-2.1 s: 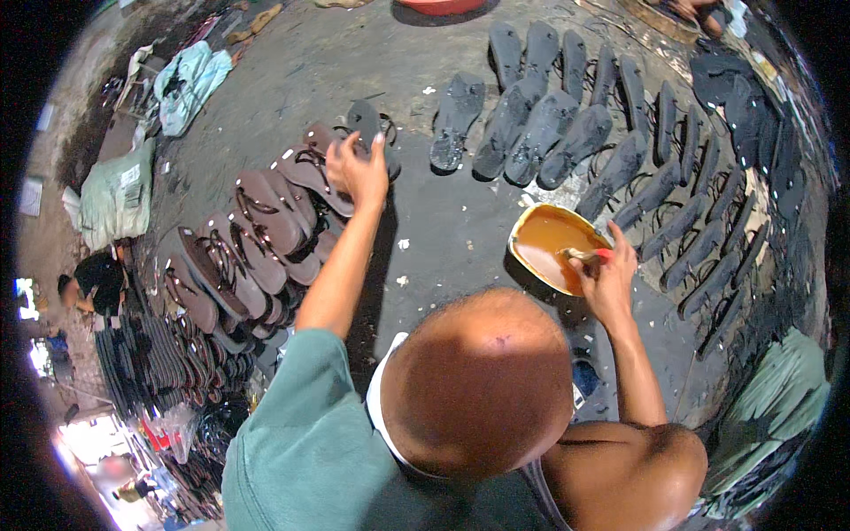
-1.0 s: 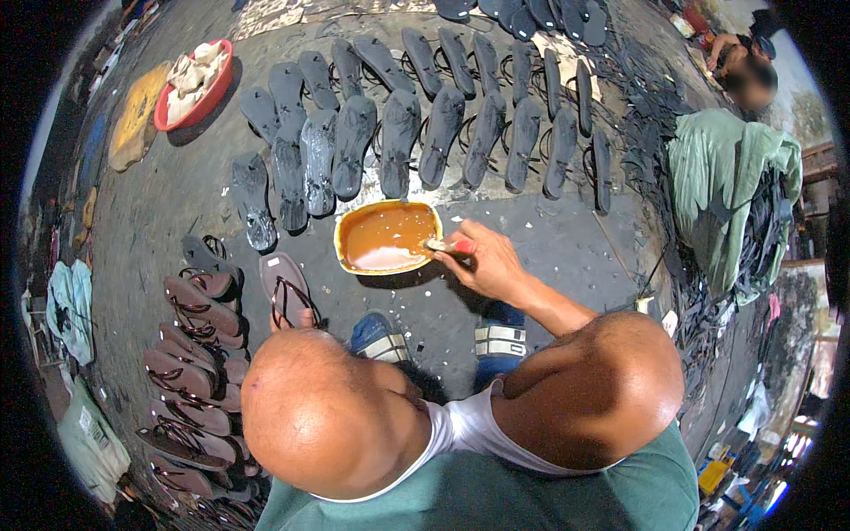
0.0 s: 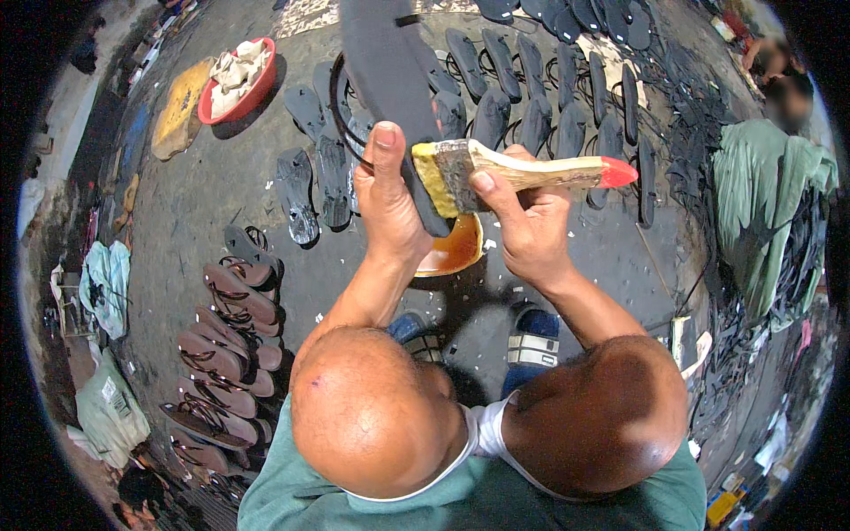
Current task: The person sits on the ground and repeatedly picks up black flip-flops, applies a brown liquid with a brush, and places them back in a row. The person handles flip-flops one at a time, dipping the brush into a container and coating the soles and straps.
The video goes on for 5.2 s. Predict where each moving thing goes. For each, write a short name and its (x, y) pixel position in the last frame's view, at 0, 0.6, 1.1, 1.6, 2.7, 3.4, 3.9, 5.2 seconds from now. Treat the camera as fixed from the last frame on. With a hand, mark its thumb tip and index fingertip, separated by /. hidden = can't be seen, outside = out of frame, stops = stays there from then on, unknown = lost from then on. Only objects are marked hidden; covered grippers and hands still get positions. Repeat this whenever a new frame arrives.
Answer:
wooden brush with red tip: (518, 173) (504, 254) (571, 172) (494, 195) (524, 156) (555, 231) (573, 126) (501, 237)
brown flip-flop with black sole: (392, 100) (371, 111) (326, 106) (350, 94) (367, 109) (373, 113) (440, 128) (387, 117)
left hand: (379, 122)/(416, 120) (327, 118)/(384, 95) (301, 133)/(339, 90) (318, 167)/(367, 88) (332, 134)/(402, 115) (329, 122)/(380, 92) (413, 162)/(445, 132) (349, 118)/(389, 103)
right hand: (477, 176)/(471, 170) (456, 289)/(451, 269) (538, 163)/(543, 136) (426, 238)/(470, 153) (496, 150)/(489, 147) (553, 252)/(519, 227) (539, 112)/(526, 110) (473, 259)/(463, 235)

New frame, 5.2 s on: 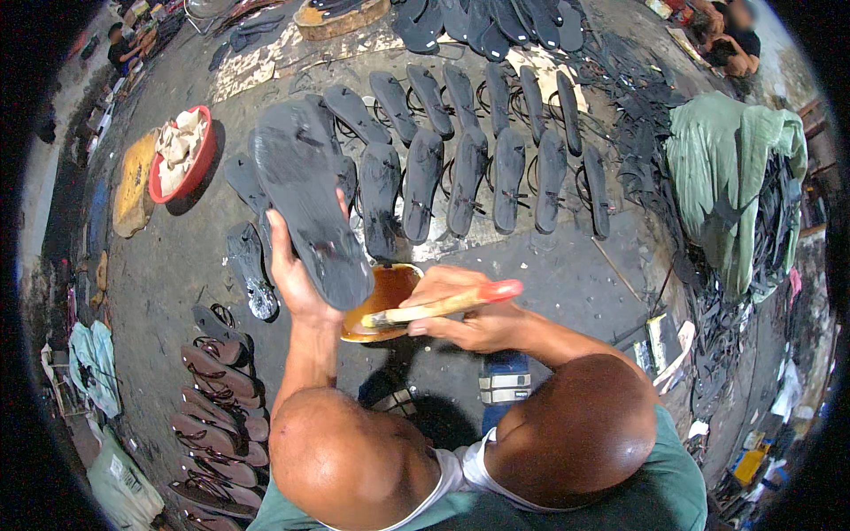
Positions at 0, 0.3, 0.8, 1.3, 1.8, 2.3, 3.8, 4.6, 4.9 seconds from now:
wooden brush with red tip: (441, 305) (493, 198) (543, 114) (542, 117) (390, 277) (448, 296) (435, 306) (520, 170) (543, 152)
brown flip-flop with black sole: (311, 202) (331, 164) (510, 63) (553, 91) stops
brown flip-flop with black sole: (219, 372) (219, 372) (219, 372) (219, 372) (205, 391) (299, 349) (286, 226) (406, 243) (390, 242)
left hand: (274, 211)/(311, 185) (310, 170)/(330, 152) (322, 206)/(345, 200) (234, 365)/(210, 373) (228, 386)/(211, 400) (328, 381)/(298, 367) (242, 248)/(307, 197) (381, 265)/(410, 250) (323, 265)/(399, 239)
right hand: (416, 331)/(403, 310) (475, 202)/(475, 185) (515, 109)/(545, 107) (523, 122)/(526, 117) (387, 285)/(391, 272) (446, 308)/(456, 298) (403, 325)/(391, 310) (461, 167)/(463, 154) (477, 165)/(479, 152)

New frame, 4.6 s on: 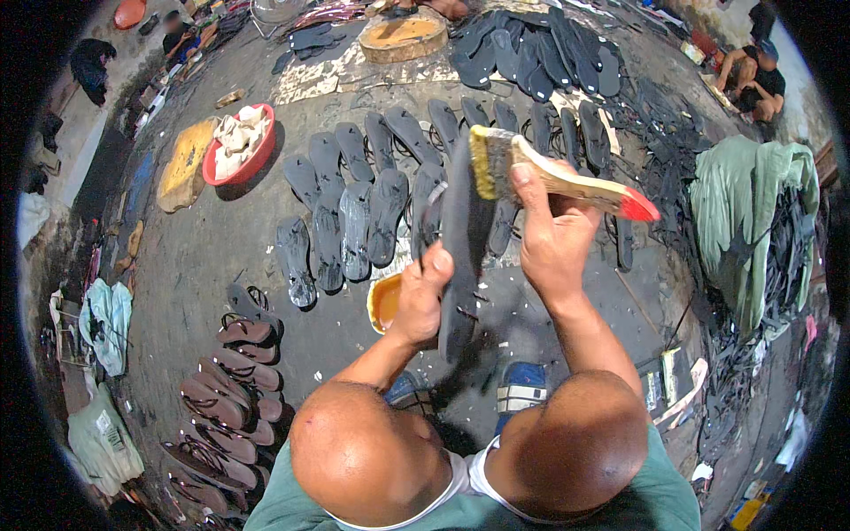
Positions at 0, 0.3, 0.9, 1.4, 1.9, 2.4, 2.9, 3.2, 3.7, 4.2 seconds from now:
wooden brush with red tip: (558, 179) (575, 167) (472, 281) (508, 235) (584, 144) (557, 148) (431, 281) (443, 293) (453, 309) (532, 217)
brown flip-flop with black sole: (458, 239) (447, 234) (396, 219) (377, 194) (549, 103) (554, 129) stops
brown flip-flop with black sole: (246, 332) (246, 332) (246, 332) (246, 332) (246, 332) (246, 332) (227, 322) (324, 339) (288, 340) (375, 177)
left hand: (436, 253)/(459, 249) (391, 240)/(453, 234) (354, 219)/(406, 208) (347, 192)/(381, 181) (347, 237)/(360, 232) (271, 327)/(254, 333) (254, 322)/(232, 332) (356, 357)/(330, 342) (298, 333)/(284, 320) (340, 175)/(383, 161)
right hand: (514, 173)/(516, 165) (526, 173)/(528, 164) (444, 300)/(441, 281) (497, 240)/(493, 219) (547, 134)/(582, 133) (548, 152)/(550, 147) (429, 290)/(434, 276) (466, 309)/(461, 291) (478, 311)/(469, 297) (511, 223)/(501, 213)

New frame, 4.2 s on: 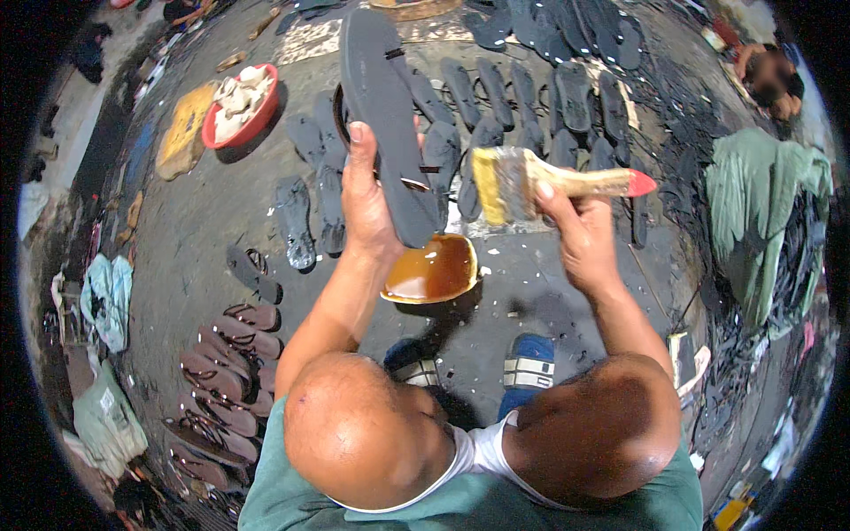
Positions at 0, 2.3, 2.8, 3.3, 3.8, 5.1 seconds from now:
wooden brush with red tip: (558, 183) (568, 172) (547, 181) (490, 255) (512, 193) (451, 253)
brown flip-flop with black sole: (389, 129) (475, 202) (435, 172) (396, 164) (431, 138) (537, 94)
left hand: (350, 126)/(397, 114) (430, 197)/(475, 193) (377, 177)/(448, 172) (344, 161)/(396, 148) (406, 127)/(436, 127) (284, 273)/(259, 298)
right hand: (536, 187)/(524, 176) (518, 175)/(524, 149) (502, 197)/(504, 173) (464, 276)/(458, 256) (478, 208)/(499, 183) (441, 264)/(452, 251)

